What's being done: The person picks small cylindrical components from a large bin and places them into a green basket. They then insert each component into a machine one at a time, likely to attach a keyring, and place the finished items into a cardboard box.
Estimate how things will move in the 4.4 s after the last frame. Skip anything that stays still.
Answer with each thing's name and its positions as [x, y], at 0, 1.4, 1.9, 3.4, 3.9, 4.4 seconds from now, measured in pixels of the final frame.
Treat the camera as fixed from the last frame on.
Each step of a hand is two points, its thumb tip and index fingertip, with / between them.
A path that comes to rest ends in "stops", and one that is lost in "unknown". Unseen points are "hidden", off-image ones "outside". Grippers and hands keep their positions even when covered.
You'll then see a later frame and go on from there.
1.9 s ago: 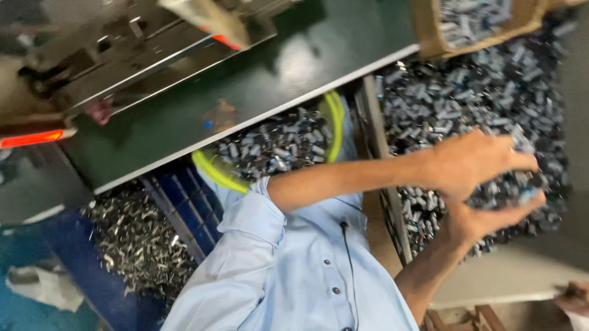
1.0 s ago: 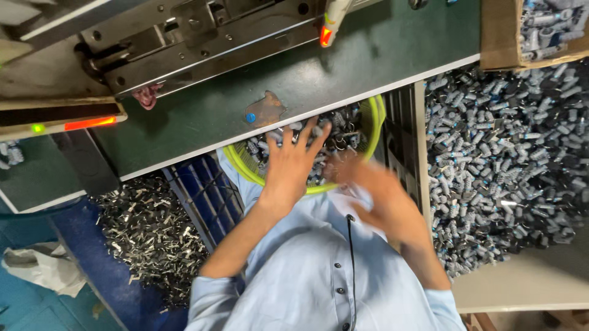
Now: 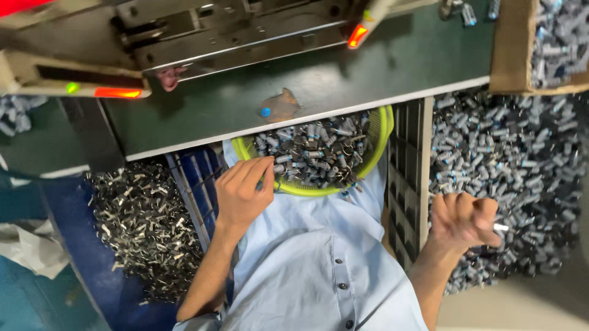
green plastic basket: [315, 149] [315, 149] [315, 149] [302, 149] [288, 157] [288, 157]
left hand: [269, 165]/[269, 160] [334, 154]/[338, 157] [374, 193]/[377, 173] [237, 154]/[228, 135] [252, 178]/[248, 175] [288, 185]/[287, 181]
right hand: [493, 242]/[478, 233] outside [512, 173]/[501, 175] [370, 132]/[370, 118] [333, 206]/[352, 180] [353, 184]/[344, 181]

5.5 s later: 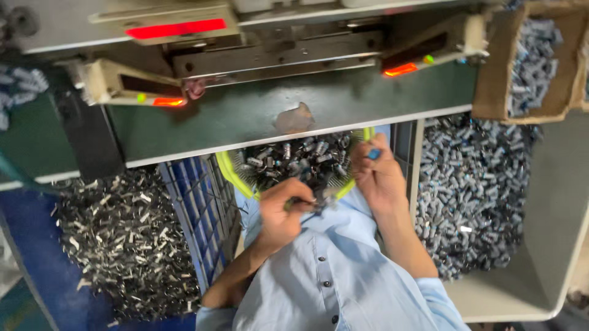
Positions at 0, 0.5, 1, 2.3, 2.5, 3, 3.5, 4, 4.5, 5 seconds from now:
small grey cylindrical component: [374, 154] [321, 167] [312, 165] hidden hidden hidden hidden hidden hidden hidden
small grey cylindrical component: hidden hidden hidden hidden hidden hidden [299, 164] [305, 162] [327, 75] hidden
left hand: [307, 198]/[307, 197] [309, 171]/[309, 162] [297, 165]/[303, 161] [286, 181]/[284, 175] [284, 177]/[288, 171] [280, 174]/[274, 168] [293, 172]/[289, 160] [297, 173]/[294, 171] [260, 184]/[257, 168] [266, 186]/[264, 174]
right hand: [368, 149]/[372, 147] [317, 168]/[331, 155] [310, 163]/[318, 152] [311, 186]/[312, 167] [300, 182]/[304, 164] [307, 182]/[310, 164] [320, 162]/[312, 153] [313, 163]/[321, 159] [337, 70]/[338, 63] [325, 78]/[318, 85]

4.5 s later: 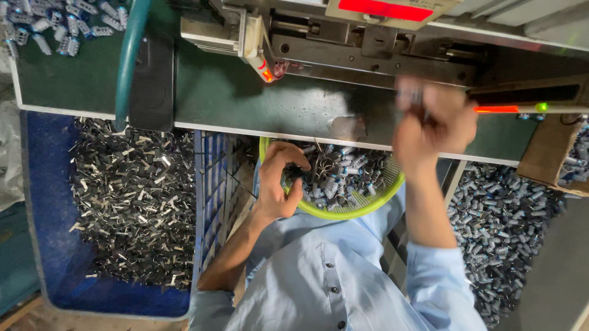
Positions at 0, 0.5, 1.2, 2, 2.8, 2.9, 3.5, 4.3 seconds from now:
small grey cylindrical component: hidden hidden hidden [345, 171] [388, 27] [388, 32] [386, 35] hidden
left hand: [298, 181]/[301, 165] [301, 185]/[304, 173] [328, 184]/[333, 169] [330, 179]/[327, 175] [302, 176]/[300, 164] [303, 175]/[300, 165] [299, 179]/[295, 170] [341, 174]/[337, 164]
right hand: [418, 94]/[432, 88] [402, 99]/[395, 103] [352, 180]/[354, 169] [344, 171]/[355, 166] [399, 30]/[394, 29] [406, 42]/[398, 40] [350, 171]/[351, 159] [353, 173]/[347, 162]

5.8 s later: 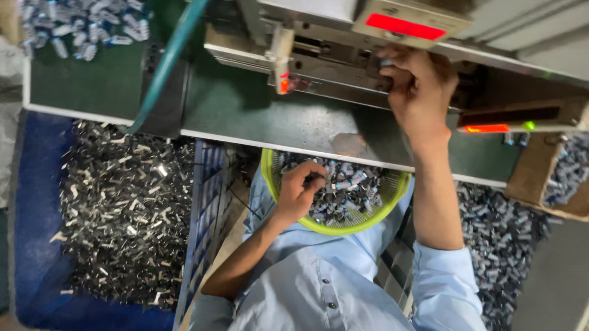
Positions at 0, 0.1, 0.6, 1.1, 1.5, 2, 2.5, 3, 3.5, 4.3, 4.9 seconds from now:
small grey cylindrical component: hidden hidden hidden [336, 191] [360, 174] [381, 68] [386, 68] [386, 68] hidden hidden hidden
small grey cylindrical component: hidden hidden hidden hidden hidden hidden hidden hidden [342, 190] [385, 68] hidden
left hand: [321, 180]/[322, 174] [322, 179]/[324, 172] [324, 179]/[325, 177] [327, 193]/[326, 184] [321, 190]/[322, 181] [298, 185]/[300, 175] [331, 201]/[336, 193] [338, 197]/[341, 190] [328, 188]/[335, 183] [318, 185]/[324, 180] [312, 185]/[317, 180]
right hand: [400, 58]/[395, 59] [412, 74]/[403, 73] [347, 191]/[346, 185] [340, 192]/[339, 182] [371, 169]/[378, 173] [397, 71]/[391, 59] [404, 115]/[395, 104] [353, 198]/[353, 185] [352, 194]/[353, 185] [394, 66]/[388, 60] [336, 199]/[338, 179]

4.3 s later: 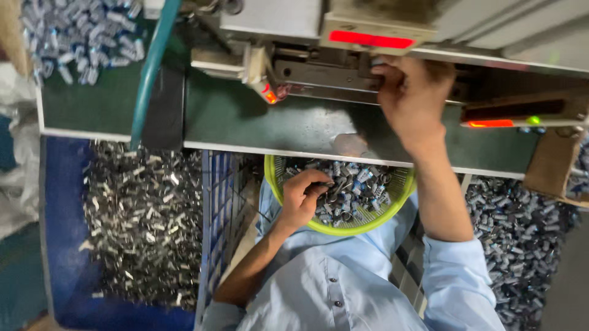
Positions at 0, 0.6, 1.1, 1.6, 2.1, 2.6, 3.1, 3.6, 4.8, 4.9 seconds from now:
small grey cylindrical component: hidden hidden [341, 192] [351, 185] [390, 62] [382, 62] [382, 62] hidden hidden hidden
small grey cylindrical component: hidden hidden hidden hidden hidden hidden hidden [343, 197] [388, 61] hidden
left hand: [323, 186]/[327, 180] [316, 186]/[321, 180] [335, 197]/[328, 184] [334, 204]/[342, 199] [301, 193]/[306, 181] [302, 199]/[304, 190] [329, 207]/[328, 194] [333, 204]/[333, 193] [325, 191]/[317, 175] [325, 196]/[318, 181]
right hand: [387, 59]/[380, 54] [341, 199]/[342, 178] [346, 190]/[339, 180] [348, 191]/[359, 184] [406, 75]/[407, 64] [369, 172]/[356, 176] [336, 207]/[337, 191] [349, 196]/[350, 191] [336, 194]/[337, 182] [342, 194]/[342, 186]

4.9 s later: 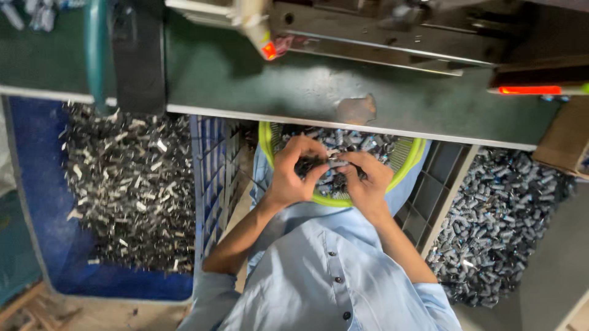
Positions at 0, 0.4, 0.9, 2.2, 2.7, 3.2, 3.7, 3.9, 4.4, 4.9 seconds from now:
small grey cylindrical component: [337, 164] [344, 163] [416, 50] [398, 9] hidden hidden hidden hidden hidden hidden
small grey cylindrical component: hidden hidden hidden [335, 160] [340, 162] [403, 2] [406, 6] hidden hidden hidden
small grey cylindrical component: hidden hidden hidden hidden hidden hidden hidden hidden [326, 164] [339, 159]
left hand: [325, 166]/[319, 150] [324, 169]/[322, 154] [301, 174]/[308, 162] [326, 166]/[328, 157] [327, 166]/[325, 161] [290, 174]/[294, 159] [305, 180]/[307, 168] [338, 179]/[336, 159] [315, 165]/[315, 157] [330, 162]/[329, 154]
right hand: [343, 163]/[343, 155] [349, 154]/[366, 160] [423, 64]/[436, 61] [340, 162]/[345, 153] [351, 157]/[358, 161] [420, 3]/outside [355, 155]/[352, 149] [353, 171]/[357, 160] [335, 169]/[335, 157] [342, 158]/[345, 151]

